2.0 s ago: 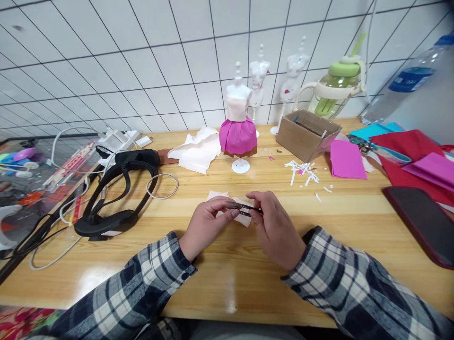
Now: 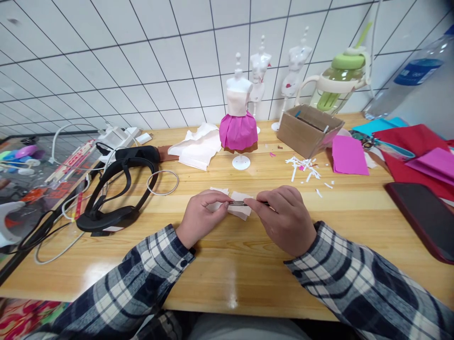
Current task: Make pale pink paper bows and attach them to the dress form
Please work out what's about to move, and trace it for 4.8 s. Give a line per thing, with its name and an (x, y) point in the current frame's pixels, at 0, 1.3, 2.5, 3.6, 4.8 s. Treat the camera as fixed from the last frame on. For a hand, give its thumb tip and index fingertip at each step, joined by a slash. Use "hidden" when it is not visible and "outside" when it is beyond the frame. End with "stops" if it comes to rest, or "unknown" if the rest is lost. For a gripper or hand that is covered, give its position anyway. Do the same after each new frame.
black thread snips: (241, 203) (242, 210) (260, 187) (257, 196) (257, 196)
left hand: (228, 203)/(233, 204) (229, 217)/(224, 218) (216, 188)/(218, 195) (240, 228)/(212, 182) (232, 213)/(237, 211)
right hand: (256, 207)/(247, 202) (254, 216)/(246, 218) (267, 187)/(260, 184) (245, 227)/(240, 223) (307, 162)/(304, 155)

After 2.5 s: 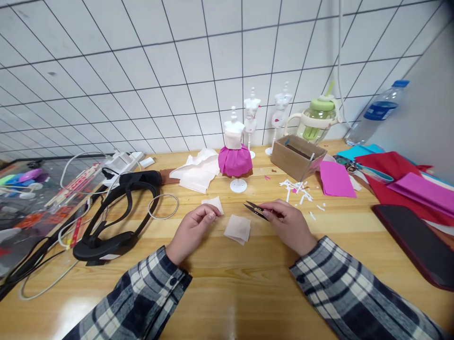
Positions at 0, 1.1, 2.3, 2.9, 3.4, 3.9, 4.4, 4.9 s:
black thread snips: (258, 211) (254, 222) (254, 222) (264, 213) (257, 214) (248, 219) stops
thin tape roll: (164, 206) (164, 206) (164, 206) (164, 206) (164, 206) (171, 196) (229, 216) (234, 219)
left hand: (216, 212)/(219, 218) (240, 254)/(213, 209) (232, 237)/(237, 234) (233, 240)/(238, 237) (177, 210)/(178, 204) (177, 205)/(174, 207) (236, 236)/(238, 235) (236, 241)/(243, 237)
right hand: (264, 210)/(258, 207) (245, 252)/(239, 248) (300, 185)/(297, 178) (270, 213)/(264, 211) (265, 212)/(258, 211) (255, 216)/(252, 214) (241, 235)/(240, 217) (244, 237)/(241, 219)

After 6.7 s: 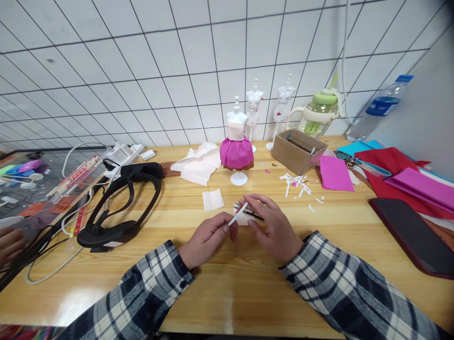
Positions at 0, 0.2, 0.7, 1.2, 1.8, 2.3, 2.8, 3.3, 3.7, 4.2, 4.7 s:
thin tape roll: (238, 214) (238, 213) (230, 213) (228, 213) (228, 213) (202, 195) (205, 197) stops
left hand: (231, 226)/(237, 233) (233, 228)/(241, 227) (237, 233)/(243, 228) (236, 232)/(241, 224) (231, 223)/(233, 224) (208, 201)/(209, 199) (230, 222)/(232, 224) (231, 219)/(245, 215) (234, 227)/(248, 216) (235, 228)/(247, 217) (238, 229)/(246, 223)
right hand: (252, 223)/(245, 195) (252, 219)/(249, 201) (244, 223)/(245, 218) (247, 219)/(247, 212) (256, 210)/(255, 215) (258, 208)/(259, 214) (251, 216)/(252, 221) (251, 217)/(247, 213) (249, 218)/(246, 218) (248, 218)/(245, 216) (247, 220)/(245, 222)

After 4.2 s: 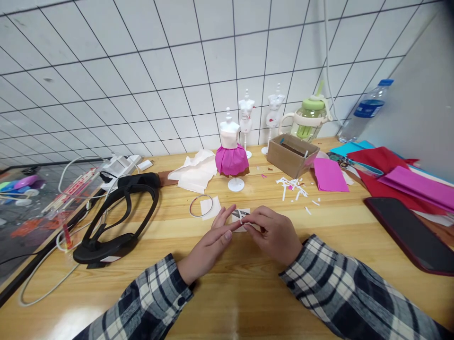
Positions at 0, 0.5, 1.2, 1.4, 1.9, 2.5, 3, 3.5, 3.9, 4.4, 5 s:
white tape strip with backing: (240, 217) (242, 225) (232, 230) (233, 229) (237, 232) (242, 222) (257, 204) (265, 198) (273, 193) stops
left hand: (233, 235)/(245, 223) (237, 236)/(244, 230) (229, 229)/(236, 233) (229, 228)/(237, 232) (234, 232)/(237, 236) (227, 227)/(229, 235) (221, 225)/(222, 230) (222, 228)/(223, 234) (227, 234)/(229, 237) (230, 237)/(232, 242) (222, 232)/(235, 223)
right hand: (246, 225)/(243, 222) (245, 227)/(243, 229) (240, 234)/(232, 232) (241, 232)/(234, 230) (240, 235)/(241, 228) (251, 221)/(252, 223) (265, 205)/(264, 205) (261, 214)/(254, 200) (240, 235)/(233, 228) (241, 234)/(235, 231) (250, 225)/(252, 232)

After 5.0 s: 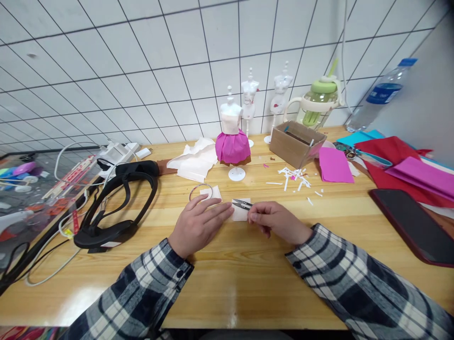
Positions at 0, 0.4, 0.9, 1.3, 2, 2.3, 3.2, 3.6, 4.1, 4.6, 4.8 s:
black thread snips: (244, 205) (244, 205) (244, 205) (244, 205) (265, 183) (274, 184) stops
folded pale pink paper strip: (240, 212) hidden hidden hidden (238, 209) (240, 210) (240, 202) stops
left hand: (221, 221)/(234, 212) (257, 225)/(256, 217) (273, 233)/(267, 209) (269, 233)/(268, 207) (235, 218)/(239, 220) (232, 209)/(235, 209) (243, 228)/(241, 228) (241, 225)/(240, 226) (239, 223)/(239, 226) stops
right hand: (249, 215)/(252, 222) (271, 194)/(270, 198) (274, 194)/(275, 198) (273, 193)/(273, 195) (276, 187)/(274, 188) (284, 185)/(282, 185) (247, 225)/(248, 226) (249, 222)/(248, 223) stops

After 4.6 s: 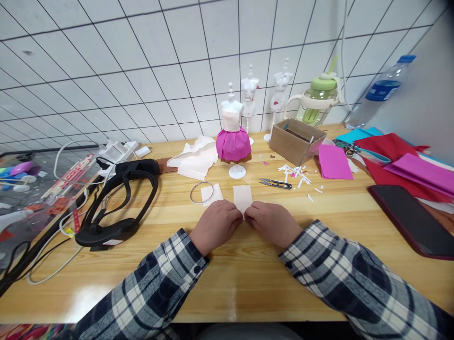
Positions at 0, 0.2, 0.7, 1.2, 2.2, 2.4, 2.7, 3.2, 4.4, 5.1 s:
folded pale pink paper strip: (243, 199) (242, 200) (241, 201) (245, 200) (242, 203) (243, 204) (243, 204) (243, 206) (244, 215) (244, 215)

